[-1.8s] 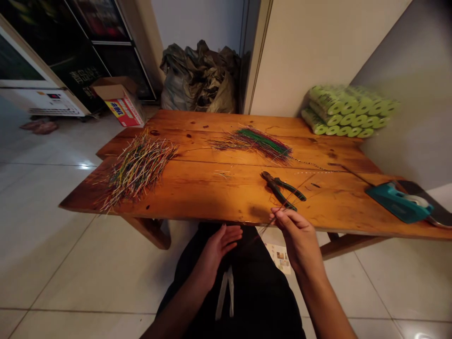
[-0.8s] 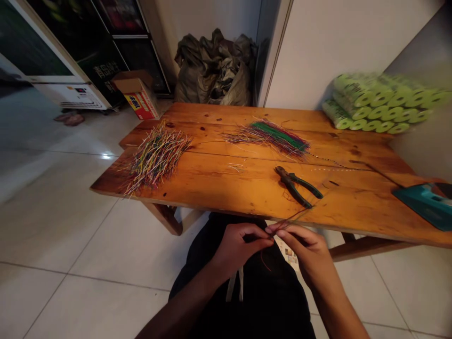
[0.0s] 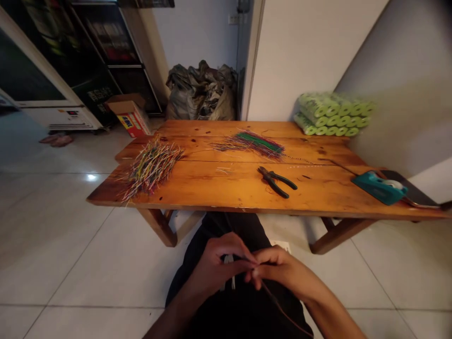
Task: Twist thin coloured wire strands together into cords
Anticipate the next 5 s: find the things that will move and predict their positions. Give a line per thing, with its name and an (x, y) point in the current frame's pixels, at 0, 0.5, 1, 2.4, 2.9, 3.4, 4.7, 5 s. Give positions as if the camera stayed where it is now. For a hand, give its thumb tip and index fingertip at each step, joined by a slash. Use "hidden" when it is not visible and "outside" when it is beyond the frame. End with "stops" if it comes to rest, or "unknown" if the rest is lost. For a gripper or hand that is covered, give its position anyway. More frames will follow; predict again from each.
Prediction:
bundle of thin coloured wire strands: (256, 269) (234, 253) (236, 250) (223, 271) (225, 237) (201, 225) (230, 221) (231, 225)
left hand: (254, 260)/(258, 259) (233, 249)/(234, 249) (234, 247)/(236, 251) (238, 266)/(246, 265) (227, 236)/(227, 236) (196, 216)/(196, 217) (232, 220)/(236, 217) (233, 220)/(238, 219)
right hand: (249, 267)/(244, 278) (243, 258)/(240, 277) (242, 253)/(237, 268) (246, 265)/(248, 287) (244, 249)/(238, 264) (227, 178)/(226, 171) (240, 218)/(236, 216) (241, 222)/(240, 222)

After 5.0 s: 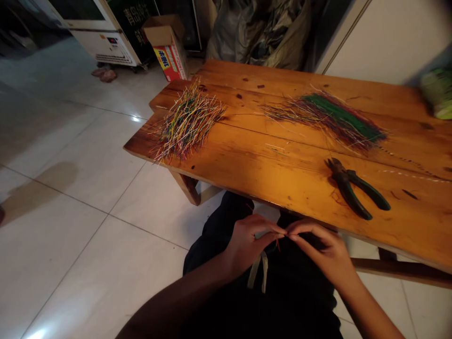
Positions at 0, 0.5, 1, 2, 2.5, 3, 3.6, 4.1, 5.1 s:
bundle of thin coloured wire strands: (277, 236) (275, 226) (269, 220) (278, 230) (264, 222) (287, 220) (293, 223) (283, 217) (287, 218)
short wire tie: (285, 234) (277, 223) (272, 223) (285, 234) (293, 234) (296, 227) (300, 228) (296, 226) (301, 228)
left hand: (283, 233)/(290, 233) (276, 223)/(280, 224) (275, 223)/(276, 226) (285, 234)/(283, 234) (289, 232)/(293, 234) (293, 226)/(292, 225) (299, 223)/(295, 221) (297, 221)/(293, 223) (298, 225)/(297, 236)
right hand: (291, 237)/(290, 236) (280, 231)/(279, 226) (279, 235)/(274, 230) (286, 238)/(282, 239) (300, 239)/(293, 240) (305, 227)/(299, 233) (307, 229)/(301, 232) (302, 226)/(298, 229) (309, 231)/(304, 235)

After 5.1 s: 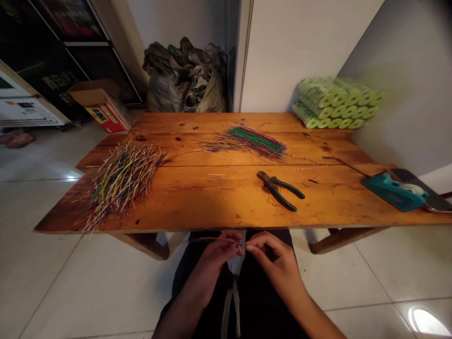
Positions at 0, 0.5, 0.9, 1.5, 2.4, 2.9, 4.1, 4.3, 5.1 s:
bundle of thin coloured wire strands: (230, 241) (229, 249) (230, 244) (220, 253) (217, 262) (233, 250) (228, 234) (233, 233) (244, 238)
short wire tie: (243, 246) (245, 249) (242, 249) (246, 255) (244, 256) (241, 253) (234, 242) (240, 245) (251, 253)
left hand: (238, 244)/(242, 255) (244, 253)/(240, 253) (238, 249)/(238, 244) (243, 254)/(242, 259) (240, 256)/(240, 259) (235, 248)/(234, 251) (216, 213)/(219, 215) (224, 214)/(228, 219) (238, 218)/(244, 223)
right hand: (249, 245)/(248, 250) (248, 250)/(248, 254) (251, 252)/(246, 257) (249, 256)/(251, 258) (248, 252)/(244, 264) (251, 262)/(239, 254) (244, 237)/(235, 234) (231, 215)/(227, 213) (227, 202)/(229, 205)

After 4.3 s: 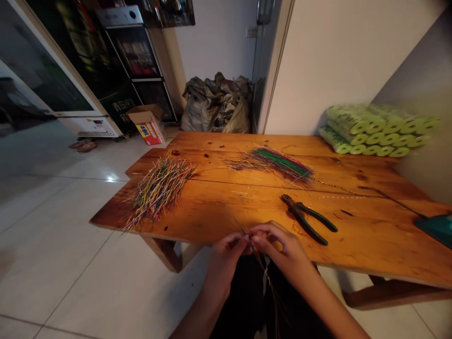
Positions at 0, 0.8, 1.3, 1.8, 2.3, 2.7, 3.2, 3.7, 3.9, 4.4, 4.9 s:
bundle of thin coloured wire strands: (258, 256) (270, 264) (266, 256) (264, 254) (264, 257) (261, 257) (259, 258) (258, 261) (258, 262) (257, 259) (257, 258)
short wire tie: (266, 271) (278, 283) (270, 268) (272, 282) (270, 288) (263, 290) (258, 291) (255, 291) (255, 287) (255, 286) (256, 283)
left hand: (250, 235)/(253, 241) (264, 241)/(270, 247) (258, 234)/(261, 231) (264, 244)/(254, 233) (266, 248)/(257, 246) (264, 247)/(258, 246) (262, 247)/(258, 248) (260, 246)/(258, 249) (260, 245)/(257, 248) (256, 242)/(254, 245) (255, 240)/(251, 243)
right hand: (257, 236)/(252, 233) (254, 222)/(255, 226) (264, 245)/(261, 249) (262, 219)/(255, 223) (261, 227)/(260, 229) (260, 225)/(261, 218) (261, 219)/(260, 223) (260, 220)/(261, 218) (258, 225)/(260, 221) (261, 228)/(264, 222) (262, 227)/(265, 222)

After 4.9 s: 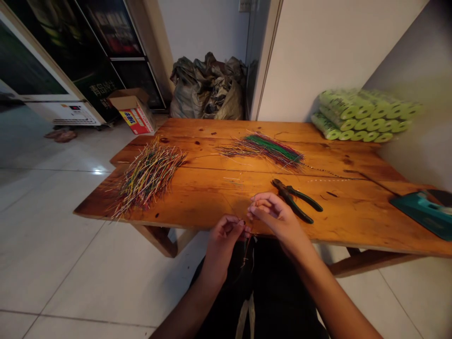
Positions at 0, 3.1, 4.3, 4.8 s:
bundle of thin coloured wire strands: (246, 237) (243, 205) (243, 203) (245, 202)
left hand: (245, 221)/(242, 225) (239, 195)/(237, 206) (241, 199)/(236, 214) (242, 197)/(246, 202)
right hand: (251, 208)/(254, 203) (295, 205)/(288, 208) (272, 155)/(274, 155) (287, 183)/(286, 196)

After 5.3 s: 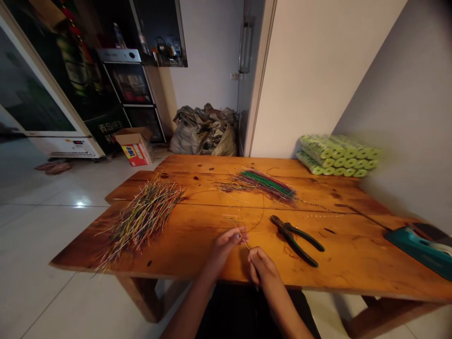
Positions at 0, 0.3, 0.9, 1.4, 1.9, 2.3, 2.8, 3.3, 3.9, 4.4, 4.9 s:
left hand: (240, 234)/(246, 229) (238, 231)/(246, 230) (241, 234)/(249, 233) (236, 229)/(245, 228) (236, 230)/(244, 229) (236, 230)/(243, 230) (243, 238)/(250, 238) (241, 236)/(245, 238) (238, 233)/(242, 235) (239, 235)/(242, 235) (244, 243)/(247, 245)
right hand: (251, 249)/(251, 263) (248, 257)/(248, 270) (252, 253)/(252, 264) (256, 261)/(256, 270) (273, 261)/(275, 271) (298, 266)/(299, 274) (256, 252)/(255, 258) (253, 253)/(253, 260) (260, 261)/(260, 270) (264, 258)/(259, 263) (246, 247)/(245, 263)

